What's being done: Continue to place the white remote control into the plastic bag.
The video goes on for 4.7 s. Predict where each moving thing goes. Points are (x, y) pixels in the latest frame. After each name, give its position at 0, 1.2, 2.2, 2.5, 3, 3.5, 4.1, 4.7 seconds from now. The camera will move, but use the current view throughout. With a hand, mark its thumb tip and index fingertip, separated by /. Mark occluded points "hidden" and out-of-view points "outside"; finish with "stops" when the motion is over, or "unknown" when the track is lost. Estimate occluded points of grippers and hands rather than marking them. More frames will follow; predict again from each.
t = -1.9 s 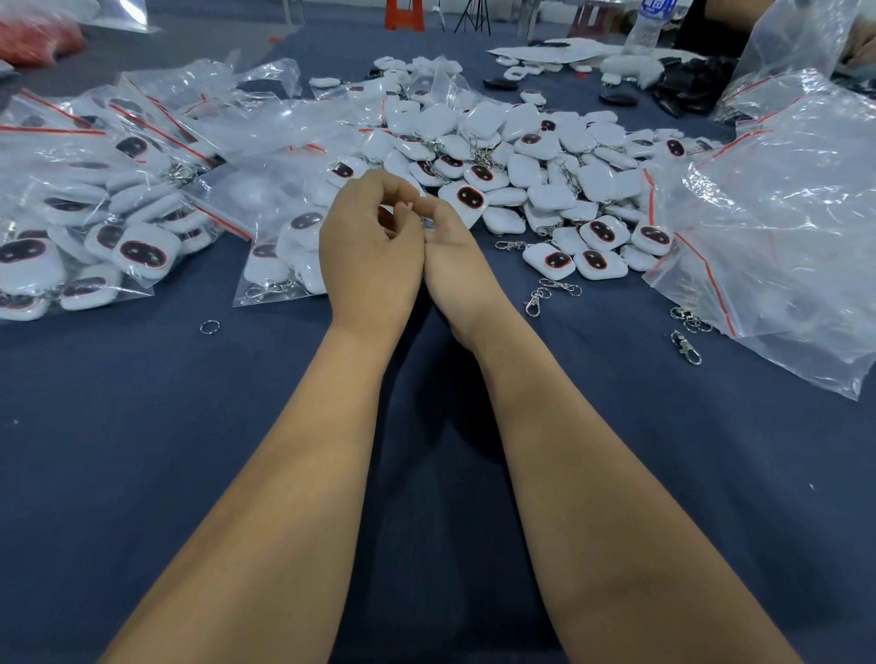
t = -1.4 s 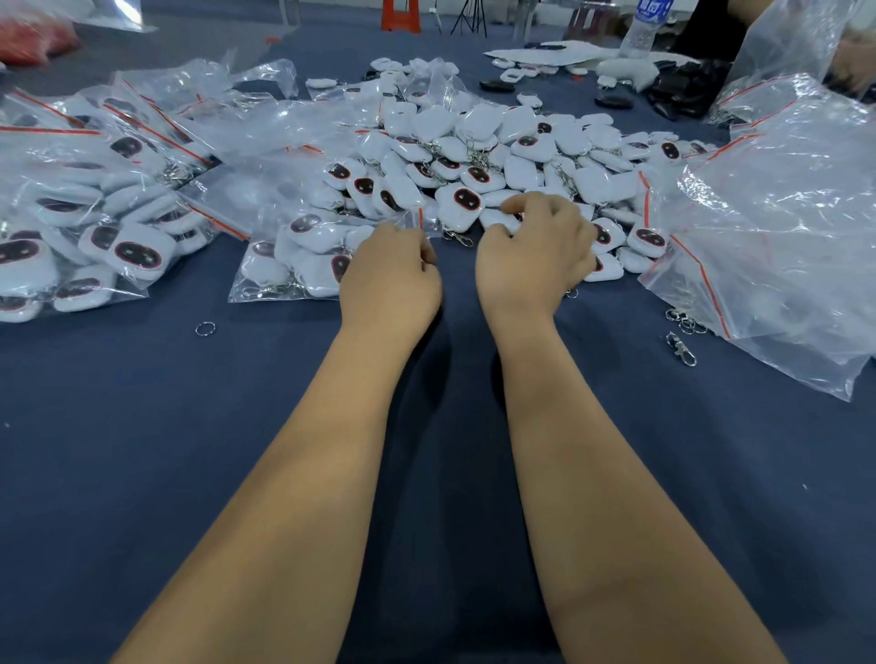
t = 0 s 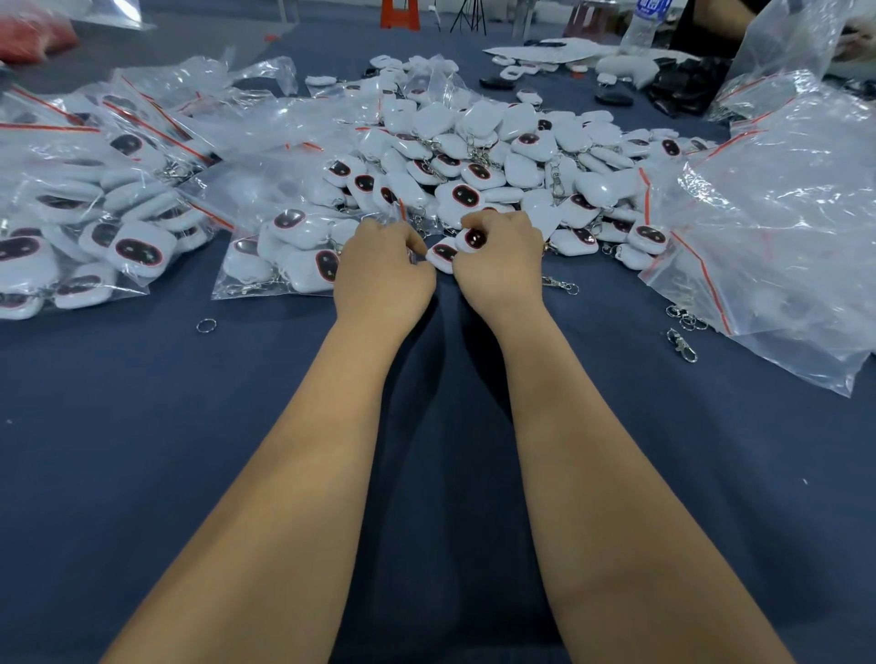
white keychain remote: (472, 240) (463, 197) (461, 229) (450, 224) (436, 227) (436, 226) (436, 230) (432, 232)
white keychain remote: (443, 255) (599, 272) stops
left hand: (415, 262)/(425, 252) (419, 255)/(441, 246) (404, 256)/(415, 216) (405, 242)/(425, 214) (414, 221)/(434, 200) (424, 222)/(437, 203) (425, 232)/(442, 195) (427, 232)/(432, 191)
right hand: (469, 256)/(464, 217) (473, 188)/(474, 174) (452, 238)/(460, 210) (437, 231)/(463, 198) (418, 247)/(433, 211) (432, 259)/(436, 216) (445, 230)/(435, 207) (443, 235)/(426, 210)

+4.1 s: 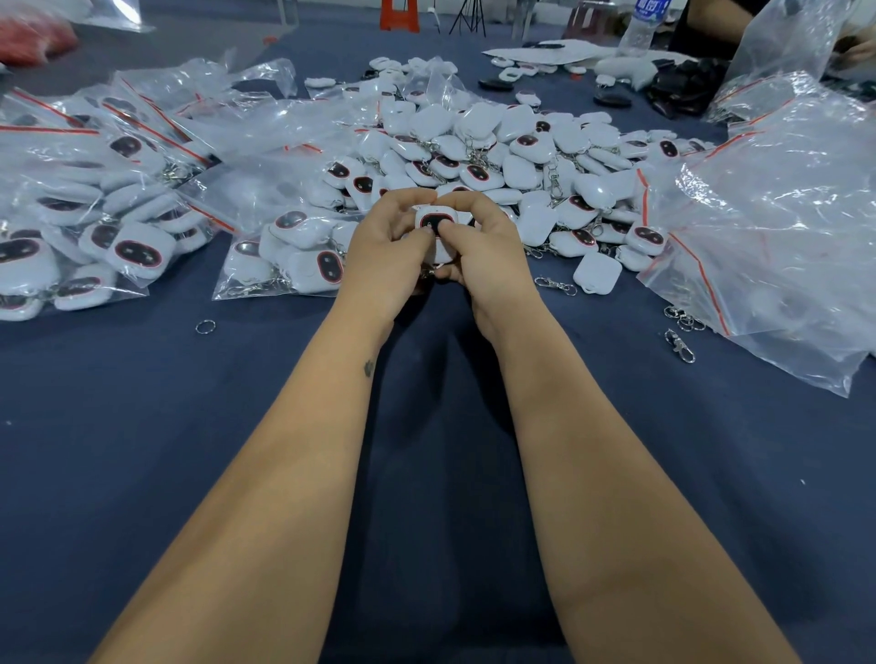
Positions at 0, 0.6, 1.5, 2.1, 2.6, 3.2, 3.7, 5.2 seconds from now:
white keychain remote: (434, 231) (430, 234) (389, 200) (448, 227) (451, 237) (421, 204) hidden hidden
white keychain remote: (504, 224) (504, 224) (504, 224) (504, 224) (504, 224) (504, 224) (504, 224) (431, 212)
left hand: (423, 234)/(440, 197) (425, 234)/(430, 193) (391, 209)/(373, 188) (399, 245)/(393, 215) (400, 250)/(389, 228) (385, 220)/(403, 212) (401, 209)/(407, 193) (389, 227)/(413, 212)
right hand: (443, 231)/(433, 209) (441, 236)/(425, 212) (440, 216)/(434, 214) (484, 208)/(473, 208) (479, 211)/(471, 210) (463, 204)/(456, 200) (414, 246)/(391, 240) (428, 232)/(425, 210)

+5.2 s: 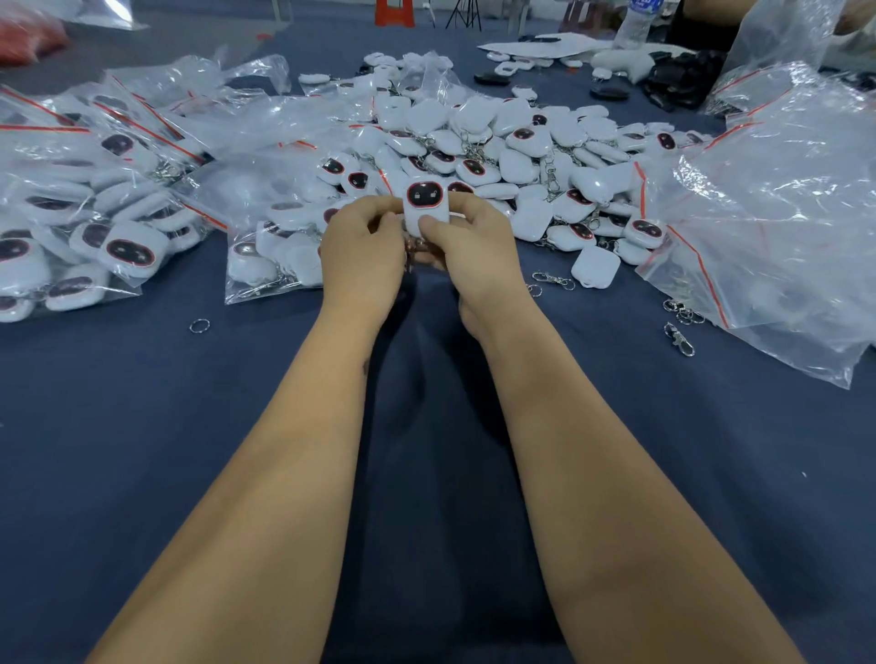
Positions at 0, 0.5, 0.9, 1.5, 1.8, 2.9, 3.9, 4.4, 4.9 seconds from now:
clear zip bag of remotes: (298, 241) (298, 241) (298, 241) (298, 241) (298, 241) (298, 243) (280, 245) (282, 243) (293, 247)
left hand: (384, 223)/(408, 207) (415, 206)/(424, 198) (412, 212)/(425, 225) (418, 213)/(427, 215) (417, 211)/(420, 222) (396, 230)/(386, 208) (380, 201)/(400, 210) (385, 195)/(393, 173) (383, 221)/(384, 227)
right hand: (423, 227)/(420, 205) (425, 232)/(420, 215) (430, 224)/(415, 201) (433, 225)/(417, 203) (430, 228)/(410, 209) (469, 202)/(466, 203) (443, 205)/(442, 201) (402, 248)/(372, 229) (437, 235)/(420, 216)

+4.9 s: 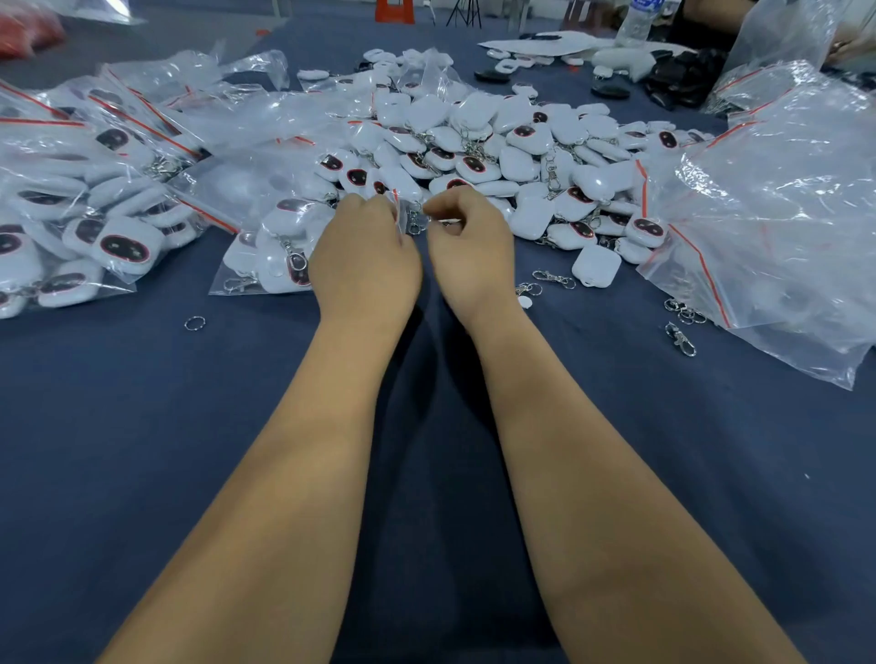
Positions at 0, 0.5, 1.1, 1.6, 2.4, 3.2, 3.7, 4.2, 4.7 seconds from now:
clear zip bag of remotes: (290, 244) (265, 234) (282, 239) (282, 239) (282, 239) (282, 239) (281, 238) (291, 237) (294, 243)
white keychain remote: (449, 188) (449, 188) (427, 210) (436, 205) (431, 213) (422, 218) (445, 203) (453, 195) hidden
left hand: (382, 218)/(383, 225) (344, 238)/(352, 207) (395, 229)/(407, 230) (412, 204)/(422, 180) (419, 206)/(439, 183) (415, 219)/(435, 199) (396, 208)/(404, 197) (398, 236)/(395, 225) (395, 207)/(403, 184)
right hand: (437, 233)/(420, 213) (428, 231)/(438, 203) (428, 228)/(436, 205) (431, 226)/(436, 202) (435, 208)/(423, 195) (430, 212)/(419, 201) (453, 196)/(449, 194) (439, 204)/(448, 193) (400, 215)/(389, 234)

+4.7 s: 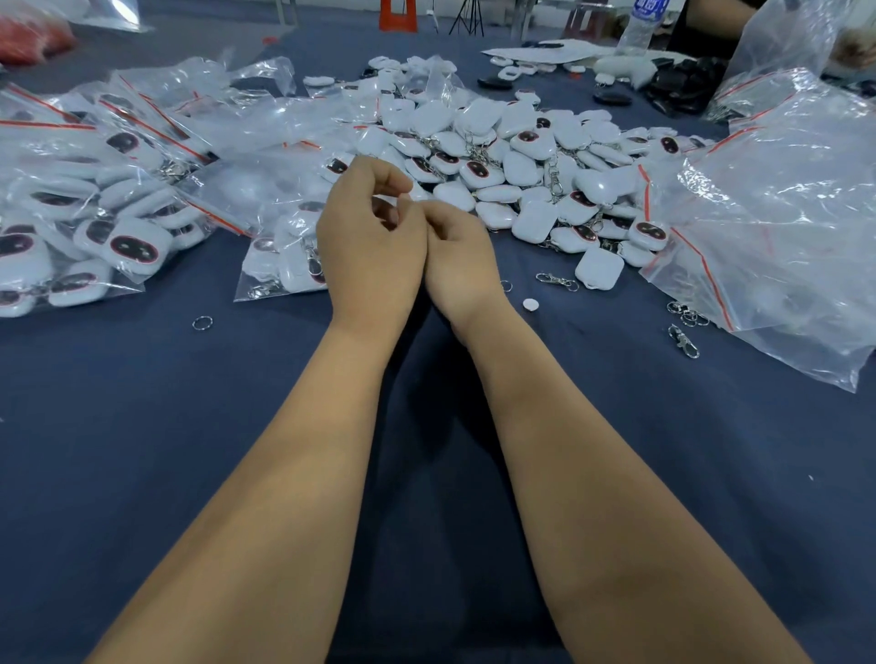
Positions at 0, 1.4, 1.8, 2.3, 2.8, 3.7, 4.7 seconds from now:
clear zip bag of remotes: (301, 244) (299, 242) (299, 242) (299, 242) (299, 242) (299, 242) (281, 245)
white keychain remote: (495, 215) (457, 201) (453, 220) (443, 210) (425, 204) (434, 213) (458, 189)
left hand: (400, 209)/(409, 186) (414, 235)/(432, 235) (418, 207)/(423, 173) (414, 194)/(434, 173) (411, 191)/(432, 174) (423, 208)/(445, 174) (399, 233)/(369, 204)
right hand: (405, 217)/(394, 236) (446, 225)/(453, 205) (450, 214)/(439, 193) (423, 231)/(416, 224) (416, 224)/(414, 197) (434, 210)/(421, 201) (454, 185)/(451, 181)

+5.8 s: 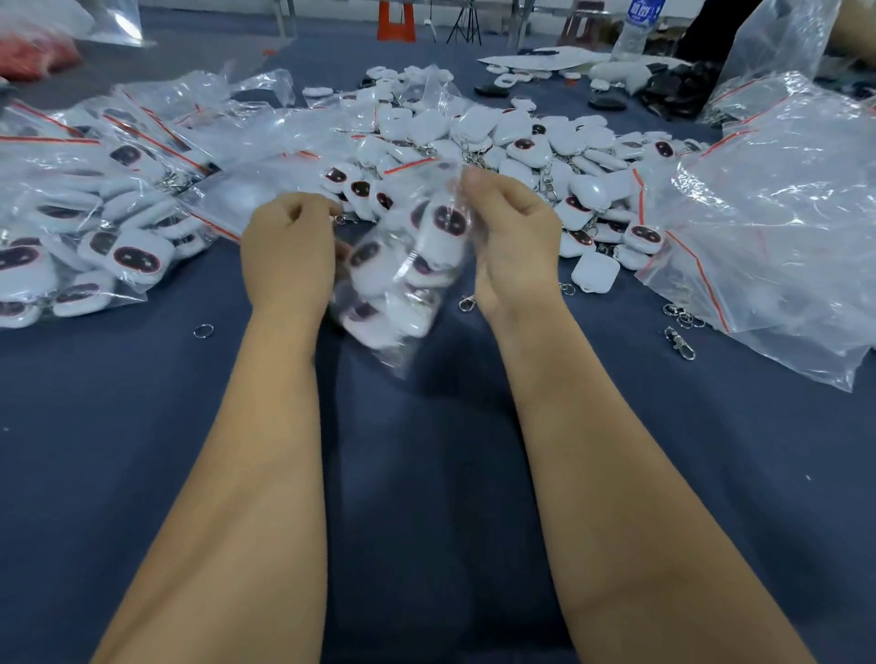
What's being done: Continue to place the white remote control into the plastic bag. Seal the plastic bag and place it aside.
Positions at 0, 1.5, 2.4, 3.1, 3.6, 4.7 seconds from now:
clear zip bag of remotes: (404, 263) (425, 291) (426, 278) stops
white keychain remote: (443, 230) (470, 226) (461, 240) stops
left hand: (320, 204)/(348, 207) (402, 201)/(420, 228) (379, 199)/(402, 216) (368, 196)/(369, 203) (361, 195)/(370, 205) (397, 197)/(399, 205)
right hand: (455, 186)/(454, 183) (479, 178)/(472, 201) (464, 191)/(462, 204) (477, 206)/(479, 206) (469, 204)/(465, 210) (444, 203)/(443, 207)

